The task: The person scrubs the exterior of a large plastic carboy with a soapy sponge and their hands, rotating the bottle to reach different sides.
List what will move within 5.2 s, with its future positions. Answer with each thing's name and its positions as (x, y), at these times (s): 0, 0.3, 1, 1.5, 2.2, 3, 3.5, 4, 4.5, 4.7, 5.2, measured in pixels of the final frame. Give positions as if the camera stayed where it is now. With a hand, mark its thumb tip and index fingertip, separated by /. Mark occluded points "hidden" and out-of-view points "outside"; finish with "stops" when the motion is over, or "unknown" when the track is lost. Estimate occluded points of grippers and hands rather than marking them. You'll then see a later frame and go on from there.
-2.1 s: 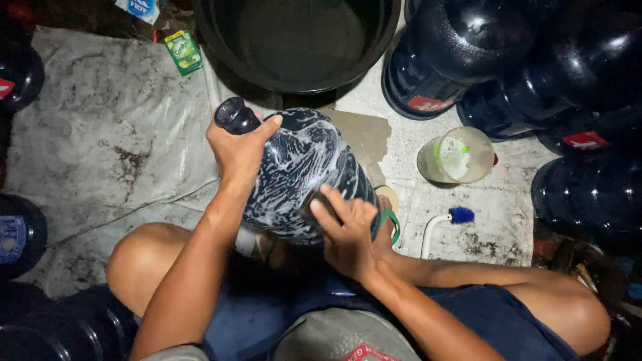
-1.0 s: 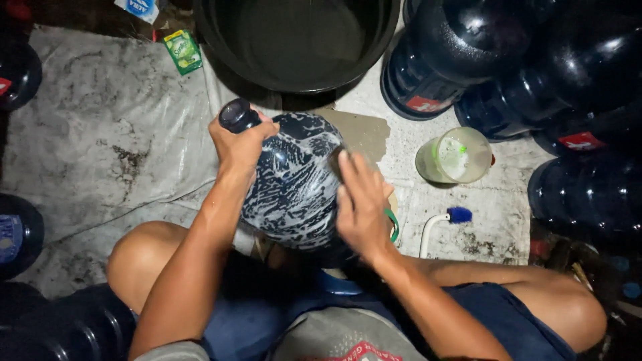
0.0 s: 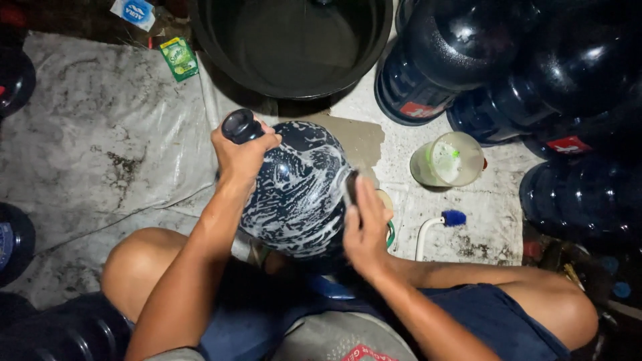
dark scouring sponge: (352, 188) (336, 204) (335, 199) (345, 172) (336, 202) (332, 212) (326, 183) (316, 200) (326, 200) (326, 162) (305, 152)
right hand: (352, 208)/(357, 181) (334, 226)/(337, 197) (335, 220)/(340, 191) (345, 194)/(349, 162) (338, 223)/(343, 196) (334, 232)/(333, 207) (324, 198)/(325, 176) (319, 217)/(313, 194) (333, 219)/(321, 198) (331, 181)/(317, 153) (297, 173)/(301, 141)

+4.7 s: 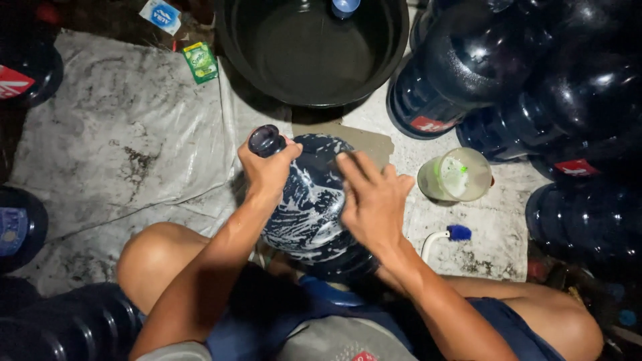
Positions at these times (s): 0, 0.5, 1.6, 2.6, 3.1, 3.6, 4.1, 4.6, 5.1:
soapy dark blue plastic carboy: (313, 203) (310, 201) (316, 202) (309, 190) (309, 193) (304, 193) (308, 199) (306, 196) (314, 195)
dark scouring sponge: (344, 166) (325, 155) (364, 168) (360, 170) (354, 161) (348, 185) (326, 202) (337, 209) (318, 171)
left hand: (300, 147)/(290, 142) (310, 139)/(291, 143) (302, 145)/(290, 138) (299, 145)/(287, 133) (293, 141)/(280, 135) (294, 142)/(280, 136) (299, 150)/(291, 145) (293, 152)/(284, 145) (310, 136)/(300, 136)
right hand: (347, 184)/(336, 157) (316, 174)/(321, 144) (368, 188)/(369, 158) (364, 189)/(362, 163) (359, 182)/(358, 154) (352, 209)/(354, 180) (337, 226)/(329, 200) (344, 231)/(335, 207) (312, 192)/(316, 157)

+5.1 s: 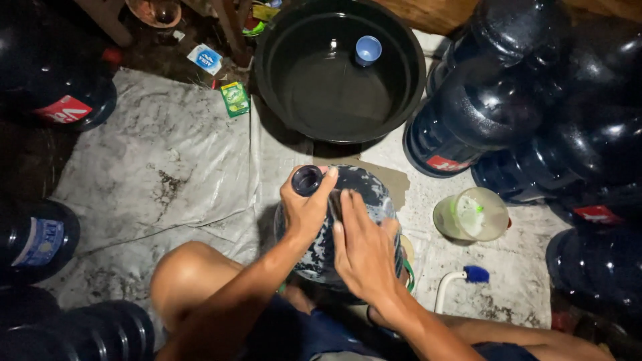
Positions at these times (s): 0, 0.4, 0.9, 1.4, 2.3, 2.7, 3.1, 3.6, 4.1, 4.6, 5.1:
soapy dark blue plastic carboy: (336, 226) (327, 221) (333, 228) (336, 233) (328, 231) (333, 228) (338, 227) (351, 217) (350, 222) (351, 223) (337, 219)
dark scouring sponge: (343, 204) (338, 217) (368, 211) (384, 220) (354, 233) (361, 247) (367, 232) (363, 230) (386, 212) (403, 199) (391, 201)
left hand: (336, 172)/(327, 171) (317, 163)/(310, 170) (330, 179)/(314, 174) (318, 183)/(310, 178) (311, 187)/(298, 182) (307, 185)/(296, 180) (314, 186)/(302, 182) (331, 192)/(320, 186) (343, 201)/(331, 195) (343, 203)/(332, 195) (320, 194)/(305, 187)
right hand: (336, 222)/(341, 190) (341, 253)/(331, 211) (371, 235)/(367, 201) (387, 243)/(387, 211) (361, 258)/(358, 227) (368, 269)/(363, 240) (369, 257)/(369, 225) (371, 276)/(358, 224) (390, 248)/(380, 203) (404, 220)/(399, 187) (393, 219)/(395, 189)

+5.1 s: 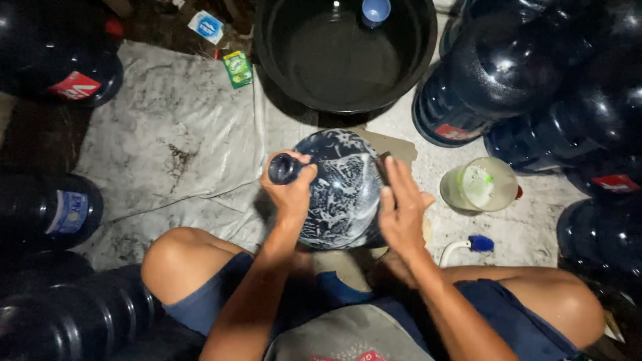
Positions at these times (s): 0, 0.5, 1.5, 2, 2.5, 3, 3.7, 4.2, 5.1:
dark scouring sponge: (385, 170) (370, 182) (389, 177) (379, 173) (354, 207) (346, 194) (380, 188) (392, 184) (363, 184)
left hand: (314, 165)/(299, 159) (309, 162)/(294, 155) (311, 166)/(296, 158) (307, 159)/(293, 156) (311, 159)/(298, 152) (311, 149)/(296, 157) (318, 170)/(303, 166) (316, 170)/(301, 166) (323, 169)/(307, 167)
right hand: (387, 189)/(388, 159) (374, 204)/(368, 178) (389, 192)/(393, 167) (378, 190)/(380, 161) (358, 226)/(355, 200) (348, 234)/(341, 188) (380, 214)/(374, 180) (391, 201)/(396, 174) (362, 205)/(361, 171)

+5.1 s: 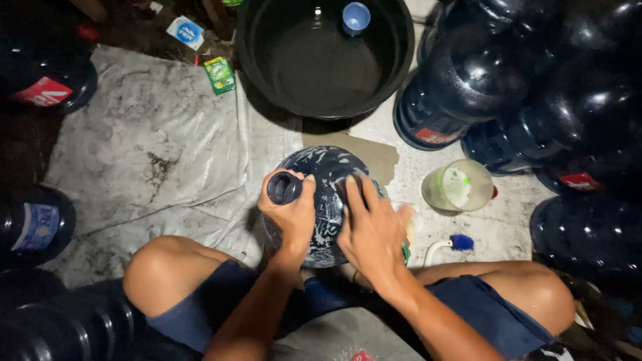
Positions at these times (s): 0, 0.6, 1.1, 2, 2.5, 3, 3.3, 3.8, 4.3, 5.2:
soapy dark blue plastic carboy: (321, 206) (322, 213) (321, 213) (315, 212) (304, 208) (301, 204) (300, 204) (309, 210) (299, 204) (306, 201)
dark scouring sponge: (350, 190) (327, 178) (359, 170) (362, 178) (355, 187) (350, 190) (334, 212) (359, 183) (347, 187) (346, 174)
left hand: (310, 176)/(294, 174) (311, 181)/(300, 187) (308, 181)/(296, 185) (291, 177)/(280, 179) (276, 168)/(266, 169) (282, 158)/(266, 154) (277, 160)/(259, 156) (286, 168)/(272, 161) (274, 162)/(258, 159) (291, 166)/(275, 161)
right hand: (349, 210)/(347, 177) (331, 198)/(314, 174) (365, 189)/(352, 163) (369, 193)/(361, 166) (358, 209)/(360, 180) (355, 208)/(353, 184) (336, 233)/(333, 208) (365, 196)/(362, 170) (353, 205)/(349, 177) (350, 192)/(348, 164)

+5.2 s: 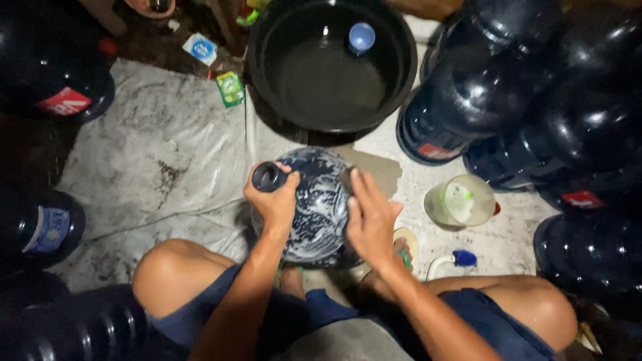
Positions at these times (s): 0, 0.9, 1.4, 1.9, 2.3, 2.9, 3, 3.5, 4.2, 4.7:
soapy dark blue plastic carboy: (311, 207) (308, 208) (312, 212) (311, 213) (315, 212) (312, 221) (313, 217) (309, 215) (303, 207) (300, 202)
dark scouring sponge: (350, 182) (346, 217) (353, 202) (343, 198) (330, 178) (336, 186) (332, 192) (324, 204) (354, 215) (329, 225)
left hand: (297, 173)/(283, 167) (284, 171)/(274, 165) (306, 175)/(289, 173) (307, 178)/(297, 178) (312, 175)/(299, 171) (308, 189)/(298, 189) (311, 187)/(301, 188) (298, 184)/(288, 183) (272, 171)/(261, 172) (262, 167)/(251, 169)
right hand: (353, 200)/(353, 173) (348, 238)/(348, 213) (351, 222)/(349, 193) (345, 218)/(338, 192) (328, 192)/(325, 169) (339, 209)/(326, 182) (337, 222)/(324, 188) (331, 235)/(316, 200) (352, 233)/(359, 207) (328, 245)/(328, 219)

